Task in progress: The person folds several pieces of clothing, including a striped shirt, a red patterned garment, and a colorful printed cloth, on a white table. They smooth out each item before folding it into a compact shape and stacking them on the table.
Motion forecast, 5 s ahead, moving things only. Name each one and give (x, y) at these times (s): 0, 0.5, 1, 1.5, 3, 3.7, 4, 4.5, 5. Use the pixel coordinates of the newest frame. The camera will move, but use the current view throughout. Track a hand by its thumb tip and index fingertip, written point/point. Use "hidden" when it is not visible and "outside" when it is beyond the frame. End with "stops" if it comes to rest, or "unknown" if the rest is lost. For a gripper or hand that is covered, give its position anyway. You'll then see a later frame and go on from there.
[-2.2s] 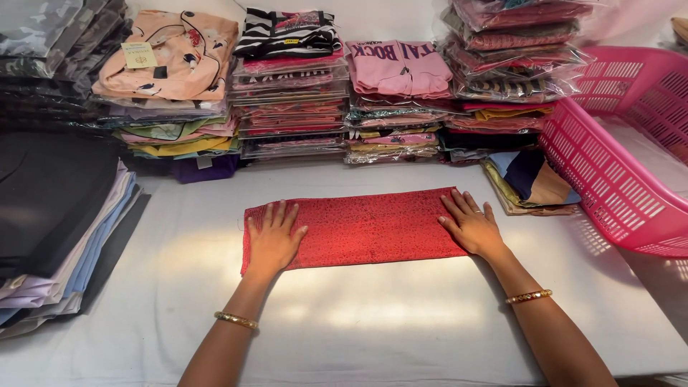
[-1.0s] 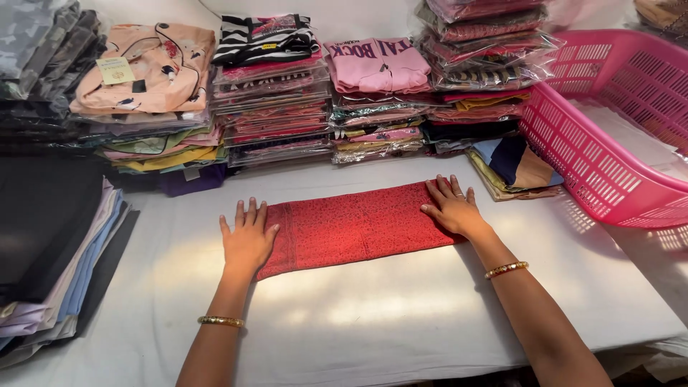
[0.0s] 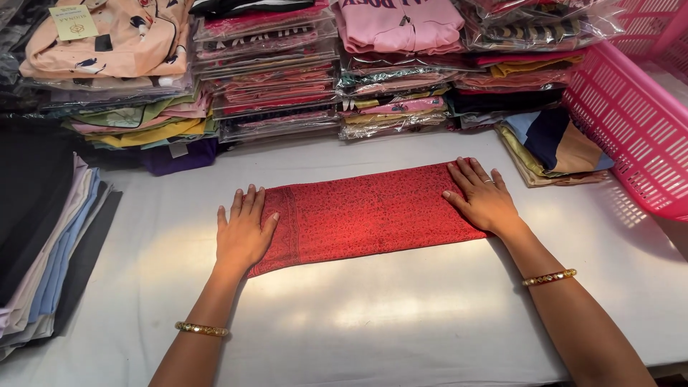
red patterned cloth: (363, 215) (363, 215) (363, 215) (363, 215) (380, 210) (367, 212) (335, 215) (339, 215) (385, 210)
left hand: (276, 215)/(259, 188) (288, 206)/(272, 180) (280, 219)/(267, 190) (277, 289)/(297, 253) (269, 211)/(246, 185) (273, 224)/(271, 192) (275, 224)/(268, 189) (278, 217)/(267, 185) (377, 191)/(371, 156)
right hand: (444, 194)/(451, 163) (435, 190)/(443, 158) (456, 192)/(462, 163) (478, 251)/(467, 215) (486, 190)/(500, 169) (464, 185)/(460, 161) (392, 189)/(380, 168) (374, 200)/(385, 168) (447, 202)/(445, 189)

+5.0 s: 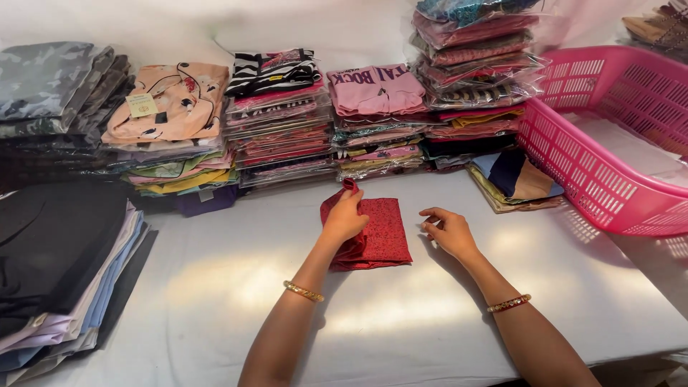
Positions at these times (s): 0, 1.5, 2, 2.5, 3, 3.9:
red patterned cloth: (373, 233) (372, 220) (382, 212) (381, 225) (489, 151) (500, 155)
left hand: (365, 217)/(360, 190) (353, 204)/(358, 201) (363, 211)/(374, 212) (369, 228)/(363, 208) (467, 192)/(457, 149) (509, 199)/(497, 174)
right hand: (424, 223)/(422, 214) (403, 201)/(402, 183) (368, 245)/(366, 224) (403, 218)/(408, 197) (515, 167)/(507, 147) (494, 190)/(499, 167)

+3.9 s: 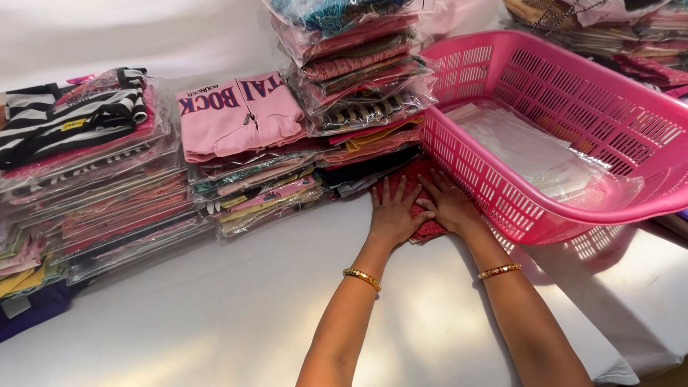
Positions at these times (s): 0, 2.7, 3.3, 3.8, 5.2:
red patterned cloth: (419, 197) (433, 196) stops
colorful printed cloth: hidden hidden (306, 258) (224, 225) (397, 250)
left hand: (434, 214)/(419, 184) outside/(49, 336) (282, 315)/(273, 267) outside (100, 311)/(109, 298)

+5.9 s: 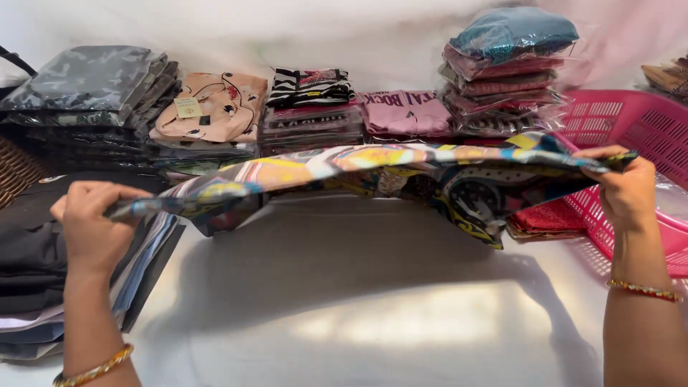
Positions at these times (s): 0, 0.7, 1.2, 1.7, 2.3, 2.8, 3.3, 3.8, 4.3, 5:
colorful printed cloth: (371, 177) (363, 284) (361, 304) (347, 302) (344, 278) (344, 273) (344, 270) (338, 272) (302, 272) (296, 273)
left hand: (137, 208)/(142, 201) (110, 375)/(123, 347) (111, 370)/(128, 357) (142, 324)/(140, 325) (179, 261)/(167, 259) (227, 251)/(218, 237) (230, 263)/(219, 243) (346, 249)/(354, 239) (340, 238)/(350, 233) (299, 247)/(271, 215)
right hand: (587, 165)/(589, 156) (582, 331)/(575, 319) (596, 342)/(588, 334) (565, 282)/(563, 280) (501, 201)/(508, 199) (473, 211)/(480, 194) (490, 244)/(495, 226) (529, 254)/(550, 243) (378, 265)/(374, 252) (407, 243)/(415, 229)

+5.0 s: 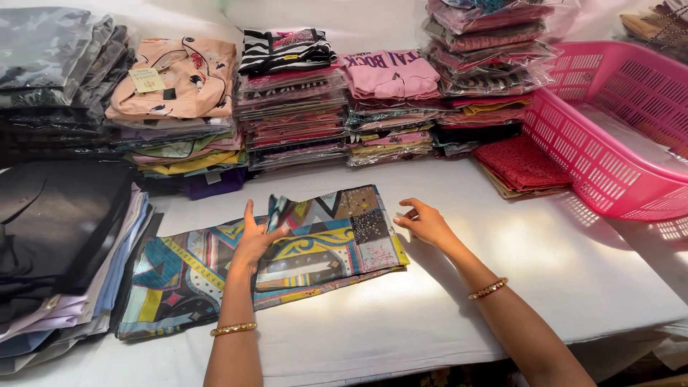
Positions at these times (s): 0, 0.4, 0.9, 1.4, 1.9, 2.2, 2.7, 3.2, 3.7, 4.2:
colorful printed cloth: (279, 258) (271, 260) (377, 229) (377, 235) (363, 239) (366, 239) (384, 230) (393, 228) (376, 233) (378, 234)
left hand: (283, 232)/(249, 201) (266, 239)/(263, 210) (373, 214)/(372, 189) (319, 233)/(312, 205) (286, 246)/(271, 217) (283, 242)/(255, 228) (297, 242)/(276, 214) (323, 248)/(312, 222) (355, 244)/(357, 231) (450, 274)/(449, 253)
right hand: (395, 220)/(401, 204) (360, 225)/(367, 197) (469, 199)/(477, 174) (444, 207)/(451, 181) (436, 215)/(445, 192) (431, 217)/(445, 187) (453, 208)/(463, 179) (468, 205)/(479, 174) (428, 212)/(418, 186) (440, 209)/(437, 188)

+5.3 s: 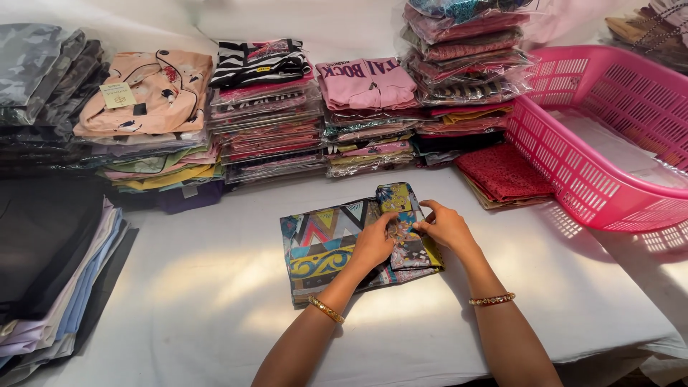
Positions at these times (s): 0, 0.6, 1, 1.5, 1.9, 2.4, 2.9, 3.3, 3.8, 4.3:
red patterned cloth: (504, 172) (504, 172) (504, 172) (504, 172) (504, 172) (504, 172) (508, 168) (510, 167) (487, 209) (436, 201)
colorful printed cloth: (360, 242) (353, 246) (327, 256) (300, 253) (308, 249) (371, 238) stops
small stack of folded navy, tan and yellow cloths: (495, 198) (495, 198) (495, 198) (495, 198) (495, 198) (495, 198) (488, 189) (490, 185) (474, 228) (411, 221)
left hand: (394, 241)/(396, 215) (364, 264)/(361, 231) (305, 232)/(311, 224) (299, 250)/(288, 215) (301, 253)/(292, 223) (345, 284)/(341, 249) (345, 286)/(342, 255) (344, 285)/(341, 253) (436, 237)/(444, 240) (413, 210)/(403, 182)
right hand: (414, 227)/(422, 204) (397, 240)/(403, 205) (355, 234)/(352, 192) (346, 240)/(348, 205) (336, 241)/(343, 201) (401, 231)/(396, 199) (495, 203)/(499, 180) (506, 193)/(509, 187) (498, 229)/(492, 228) (427, 242)/(431, 232)

